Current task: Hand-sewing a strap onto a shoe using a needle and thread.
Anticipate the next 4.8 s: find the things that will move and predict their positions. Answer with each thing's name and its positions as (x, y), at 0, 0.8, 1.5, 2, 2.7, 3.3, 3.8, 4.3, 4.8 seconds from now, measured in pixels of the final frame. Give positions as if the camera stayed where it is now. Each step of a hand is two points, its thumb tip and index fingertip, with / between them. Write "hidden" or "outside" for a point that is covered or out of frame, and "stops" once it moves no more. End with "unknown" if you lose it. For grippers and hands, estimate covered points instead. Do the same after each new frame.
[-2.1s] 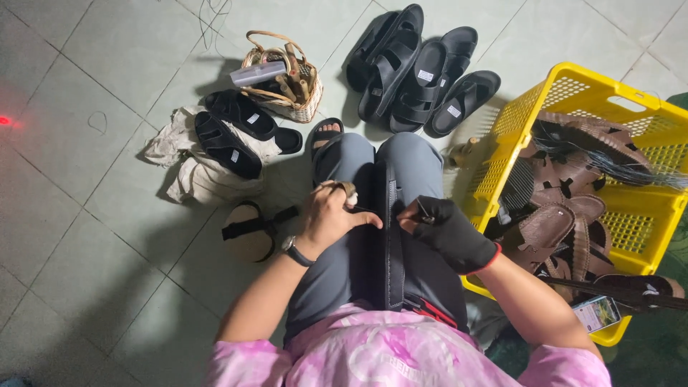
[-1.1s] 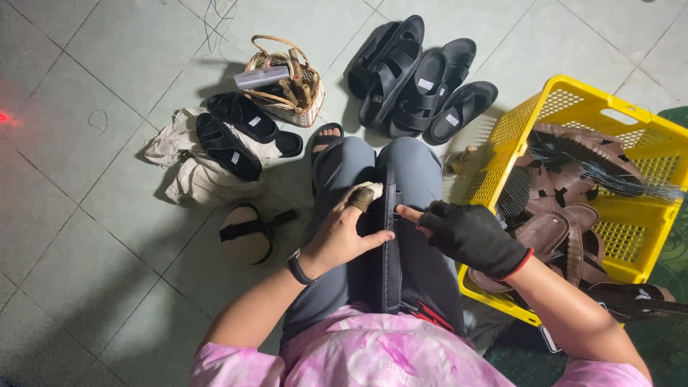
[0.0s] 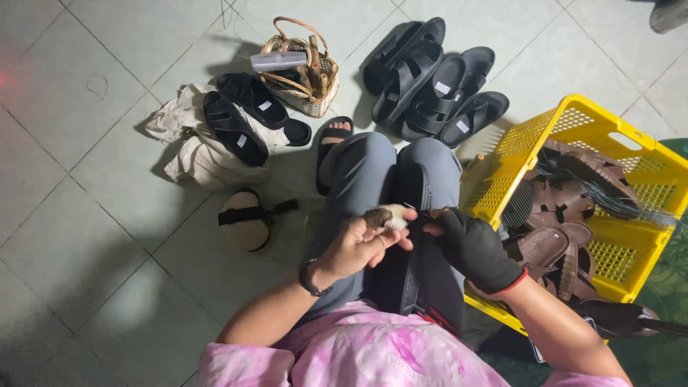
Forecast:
sewing awl needle: (424, 216) (421, 212) (423, 217) (559, 198) (451, 221) (427, 212) (417, 211) stops
thin dark thread: (409, 209) (403, 214) (414, 216) (420, 216) (388, 211) (363, 208) hidden hidden hidden
left hand: (402, 233)/(403, 231) (402, 221)/(394, 213) (416, 226)/(404, 225) (409, 228)/(388, 205) (379, 192)/(379, 208) (341, 179)/(331, 179) (409, 236)/(398, 187) (406, 239)/(397, 191) (409, 246)/(401, 192)
right hand: (428, 234)/(433, 219) (439, 236)/(433, 218) (438, 242)/(433, 223) (612, 182)/(610, 158) (422, 235)/(422, 226) (436, 234)/(431, 204) (439, 242)/(423, 213) (439, 239)/(423, 214) (430, 245)/(426, 225)

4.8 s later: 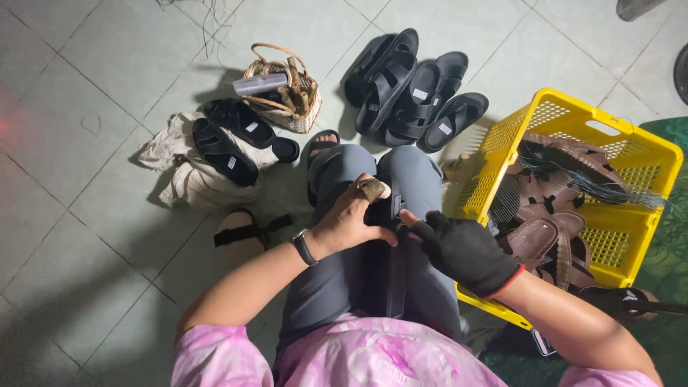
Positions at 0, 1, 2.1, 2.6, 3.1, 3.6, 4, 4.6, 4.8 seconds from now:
sewing awl needle: (402, 216) (408, 215) (410, 222) (461, 179) (436, 217) (408, 203) (401, 208) stops
thin dark thread: hidden (397, 216) (400, 220) (405, 232) (375, 214) (373, 212) hidden hidden hidden
left hand: (399, 249)/(387, 196) (395, 222)/(389, 209) (404, 239)/(387, 240) (389, 230)/(363, 226) (365, 199)/(367, 209) (370, 217)/(350, 200) (379, 225)/(372, 183) (389, 235)/(379, 197) (390, 236)/(381, 199)
right hand: (420, 246)/(413, 226) (434, 246)/(419, 214) (424, 241)/(422, 226) (473, 200)/(473, 165) (408, 233)/(409, 226) (404, 223)/(402, 210) (419, 228)/(404, 203) (429, 237)/(409, 213) (432, 240)/(408, 214)

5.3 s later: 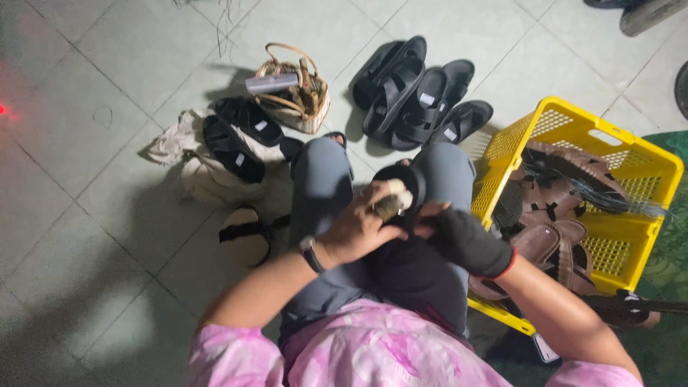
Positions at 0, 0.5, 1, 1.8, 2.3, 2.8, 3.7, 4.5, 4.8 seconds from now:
black sandal with stitched sole: (398, 213) (400, 209) (400, 209) (401, 207) (398, 207) (398, 207) (397, 209) (396, 225) (395, 229)
sewing awl needle: (420, 219) (418, 214) (413, 205) (419, 221) (422, 230) (427, 219) (443, 189) (429, 206) (418, 198)
thin dark thread: hidden (413, 214) (403, 205) (417, 206) (410, 204) (427, 199) (426, 176) stops
left hand: (411, 234)/(405, 199) (393, 224)/(404, 212) (398, 215)/(390, 199) (399, 227)/(392, 221) (392, 196)/(377, 218) (393, 210)/(375, 207) (409, 229)/(412, 155) (411, 227)/(417, 169) (405, 230)/(404, 170)
right hand: (421, 228)/(421, 209) (420, 222)/(422, 206) (432, 234)/(422, 207) (555, 222)/(556, 206) (417, 244)/(420, 234) (417, 230)/(412, 221) (436, 215)/(439, 187) (448, 241)/(441, 206) (436, 218)/(426, 198)

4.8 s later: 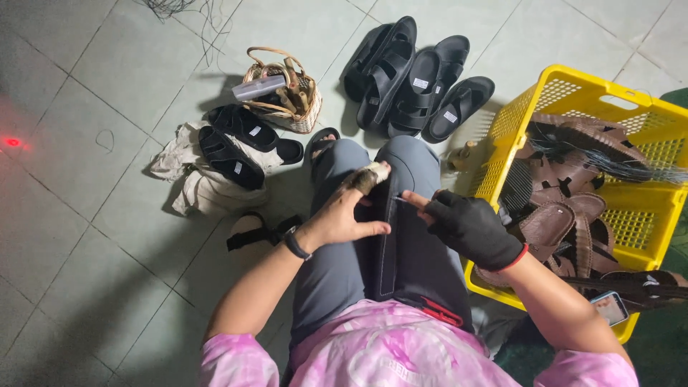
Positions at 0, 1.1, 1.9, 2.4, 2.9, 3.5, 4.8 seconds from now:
black sandal with stitched sole: (382, 232) (382, 235) (385, 241) (385, 241) (395, 237) (393, 237) (385, 241)
sewing awl needle: (402, 199) (399, 204) (410, 207) (403, 207) (453, 223) (462, 221) (426, 211)
thin dark thread: (409, 174) (409, 174) (385, 211) (388, 210) (433, 218) (434, 219) (404, 198)
left hand: (393, 232)/(387, 169) (394, 240)/(387, 176) (393, 239)/(382, 231) (388, 220)/(379, 197) (421, 224)/(413, 178) (420, 223)/(405, 175) (405, 210)/(395, 215)
right hand: (422, 218)/(410, 197) (431, 235)/(409, 207) (426, 234)/(420, 212) (428, 235)/(421, 220) (471, 246)/(457, 222) (463, 226)/(461, 215) (430, 214)/(434, 198)

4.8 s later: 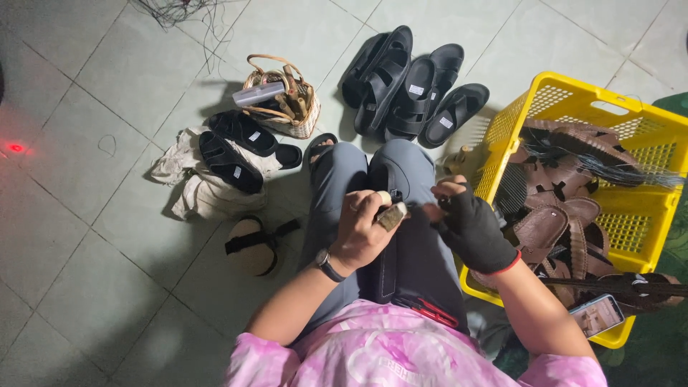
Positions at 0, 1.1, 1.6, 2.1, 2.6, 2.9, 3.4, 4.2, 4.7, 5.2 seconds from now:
black sandal with stitched sole: (384, 236) (382, 232) (378, 236) (378, 236) (378, 236) (381, 236) (393, 249) (388, 252) (376, 238) (376, 238)
sewing awl needle: (424, 207) (454, 166) (430, 196) (412, 187) (402, 192) (404, 205) (427, 227) (410, 233) (382, 187) (381, 190)
thin dark thread: (402, 193) (397, 201) (364, 201) (381, 204) hidden hidden hidden hidden hidden (371, 191)
left hand: (403, 206)/(393, 210) (387, 214)/(363, 205) (323, 170)/(354, 183) (376, 209)/(344, 196) (386, 208)/(365, 151) (397, 228)/(388, 168) (418, 261)/(414, 192) (410, 264)/(410, 195) (338, 190)/(318, 166) (361, 200)/(361, 192)
right hand: (428, 210)/(432, 194) (470, 184)/(462, 159) (405, 215)/(407, 210) (389, 205)/(391, 201) (429, 215)/(408, 184) (428, 228)/(414, 203) (469, 255)/(433, 216) (432, 249)/(419, 218) (407, 194)/(399, 179) (403, 201)/(404, 189)

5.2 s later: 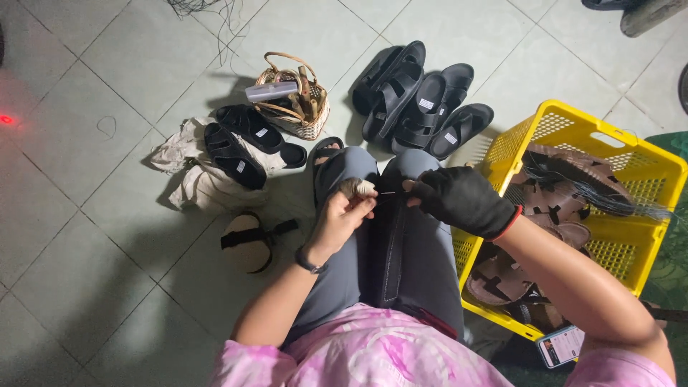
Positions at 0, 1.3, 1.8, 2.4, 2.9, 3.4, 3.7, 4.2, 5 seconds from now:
sewing awl needle: (396, 192) (409, 209) (409, 204) (412, 204) (408, 204) (491, 156) (419, 220) (435, 205) (406, 203)
thin dark thread: (383, 193) (400, 198) (399, 199) (399, 198) (397, 200) (420, 192) (399, 202) stops
left hand: (372, 201)/(373, 193) (404, 216)/(390, 216) (399, 215)/(386, 216) (399, 215)/(386, 218) (396, 216)/(384, 219) (385, 206)/(372, 191) (373, 184)/(382, 188) (386, 203)/(375, 197) (373, 205)/(370, 162)
right hand: (415, 204)/(417, 193) (430, 224)/(426, 208) (426, 223)/(424, 211) (426, 223)/(425, 205) (418, 221)/(418, 208) (516, 171)/(518, 138) (411, 226)/(414, 220) (414, 207)/(414, 203) (425, 223)/(414, 199)

